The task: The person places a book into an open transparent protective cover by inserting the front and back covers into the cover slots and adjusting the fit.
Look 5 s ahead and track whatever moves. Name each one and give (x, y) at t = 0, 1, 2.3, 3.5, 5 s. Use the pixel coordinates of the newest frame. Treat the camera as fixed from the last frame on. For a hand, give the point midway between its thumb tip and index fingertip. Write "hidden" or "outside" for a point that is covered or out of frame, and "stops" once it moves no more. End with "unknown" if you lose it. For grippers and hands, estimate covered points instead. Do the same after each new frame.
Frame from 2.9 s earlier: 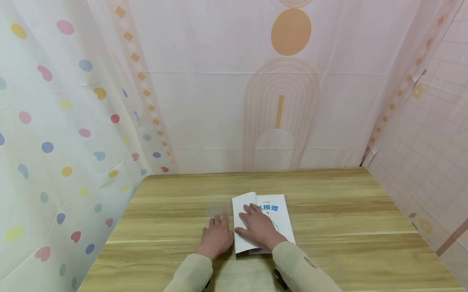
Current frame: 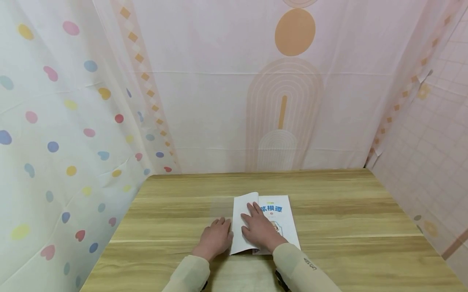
right hand: (232, 219) (232, 219) (237, 214) (240, 210) (237, 216)

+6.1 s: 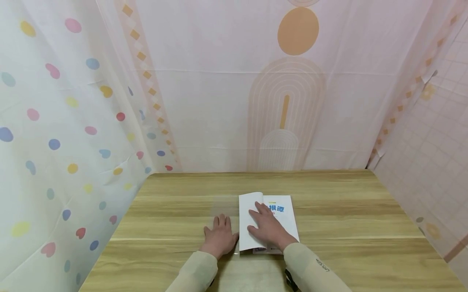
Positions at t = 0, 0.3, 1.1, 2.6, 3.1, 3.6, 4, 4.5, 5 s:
left hand: (223, 223) (220, 222) (220, 219) (222, 229) (220, 225) (220, 229) (220, 229) (217, 225) (209, 223)

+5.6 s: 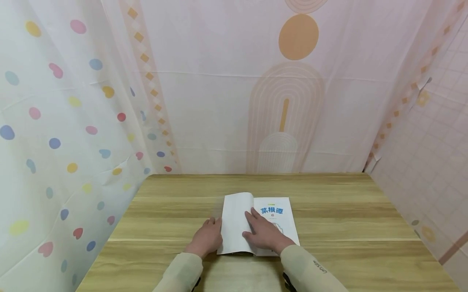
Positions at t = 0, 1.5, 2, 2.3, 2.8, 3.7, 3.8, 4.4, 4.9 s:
left hand: (209, 224) (211, 224) (210, 224) (209, 225) (209, 223) (214, 228) (215, 228) (227, 225) (233, 226)
right hand: (234, 221) (229, 232) (228, 233) (230, 227) (232, 225) (230, 228) (230, 228) (231, 223) (234, 222)

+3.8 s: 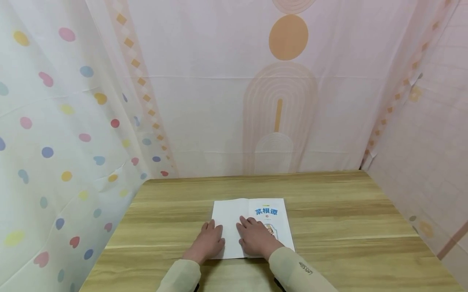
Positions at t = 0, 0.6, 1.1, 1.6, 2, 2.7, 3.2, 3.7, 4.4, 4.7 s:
left hand: (212, 231) (223, 228) (229, 228) (230, 229) (230, 229) (231, 229) (237, 235) (249, 246) (254, 248) (254, 249)
right hand: (227, 231) (228, 226) (230, 224) (243, 222) (259, 215) (272, 214) stops

